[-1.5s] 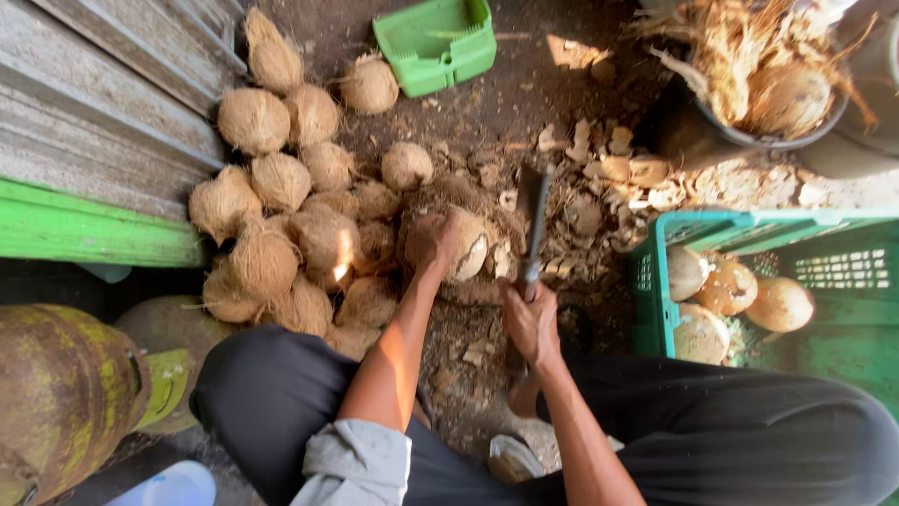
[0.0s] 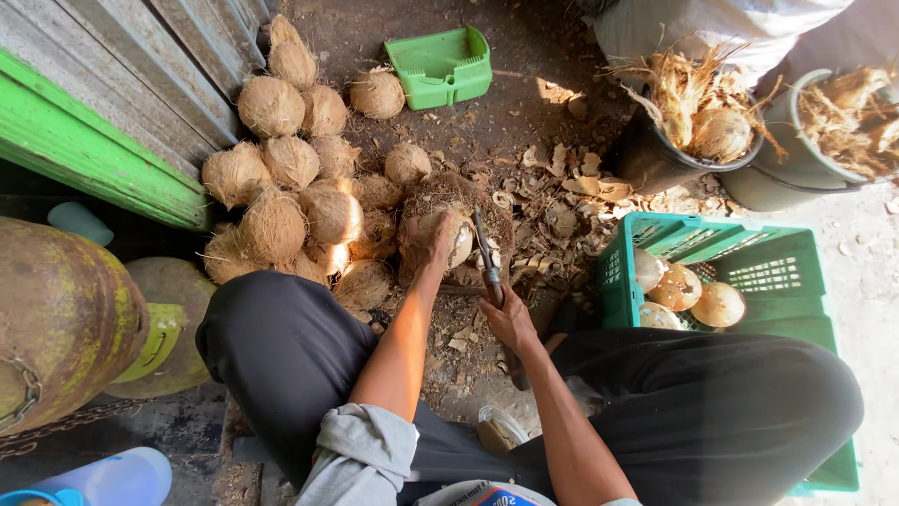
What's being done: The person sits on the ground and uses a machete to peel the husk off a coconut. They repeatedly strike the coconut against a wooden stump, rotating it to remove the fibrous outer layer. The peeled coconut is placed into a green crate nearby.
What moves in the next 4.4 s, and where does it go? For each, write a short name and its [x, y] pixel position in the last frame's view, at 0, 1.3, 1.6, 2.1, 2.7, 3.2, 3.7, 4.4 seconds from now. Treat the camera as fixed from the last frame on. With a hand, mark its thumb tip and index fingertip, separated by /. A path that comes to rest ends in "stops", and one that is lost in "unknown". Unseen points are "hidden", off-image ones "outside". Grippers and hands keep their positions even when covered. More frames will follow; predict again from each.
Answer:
machete with dark blade: [490, 274] [493, 272] [521, 258] [488, 267] [501, 258] [492, 279] [503, 263] [513, 249]
left hand: [437, 203]/[434, 223] [438, 211]/[434, 237] [437, 214]/[436, 241] [438, 217]/[444, 228] [436, 213]/[432, 237] [437, 221]/[437, 225] [436, 214]/[434, 236] [435, 217]/[432, 236]
right hand: [482, 301]/[493, 298] [481, 283]/[489, 302] [493, 275]/[495, 295] [476, 285]/[485, 302] [484, 283]/[490, 300] [479, 297]/[481, 307] [482, 284]/[485, 302] [486, 285]/[486, 301]

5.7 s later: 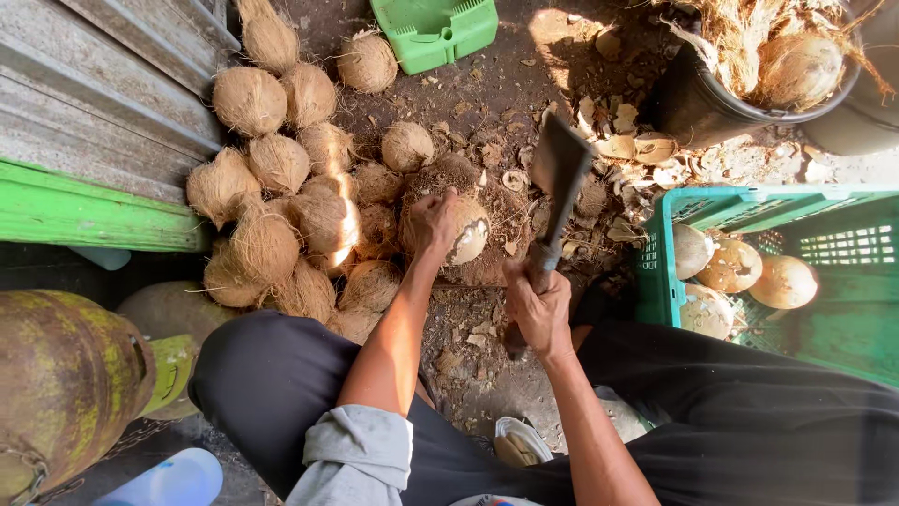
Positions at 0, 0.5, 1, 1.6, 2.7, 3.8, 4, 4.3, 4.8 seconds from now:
machete with dark blade: [549, 232] [522, 254] [513, 261] [542, 226] [506, 249] [502, 269] [500, 265] [506, 252] [491, 265]
left hand: [448, 193]/[443, 217] [450, 194]/[446, 215] [446, 176]/[444, 204] [446, 189]/[444, 211] [449, 204]/[447, 207] [455, 208]/[427, 206] [445, 201]/[437, 199] [434, 190]/[435, 213] [433, 196]/[437, 196]
right hand: [507, 279]/[504, 292] [497, 278]/[505, 297] [492, 284]/[500, 295] [511, 269]/[513, 277] [493, 275]/[492, 287] [488, 287]/[498, 287] [484, 282]/[495, 283] [491, 275]/[500, 277] [487, 278]/[494, 290]

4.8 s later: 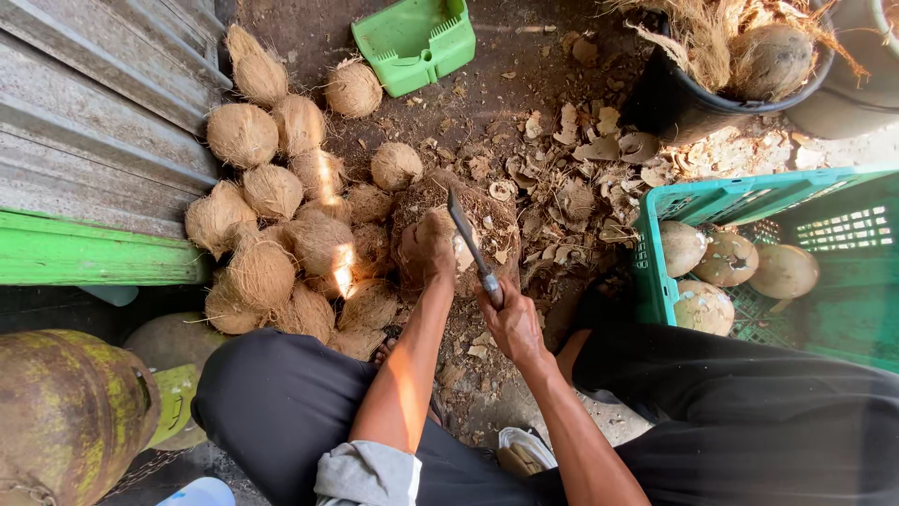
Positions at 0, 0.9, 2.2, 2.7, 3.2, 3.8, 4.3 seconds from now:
machete with dark blade: [487, 275] [497, 278] [501, 275] [513, 268] [490, 276] [530, 238] [493, 269]
left hand: [427, 211]/[431, 211] [443, 221]/[434, 217] [434, 215]/[418, 222] [434, 210]/[431, 227] [437, 212]/[437, 219] stops

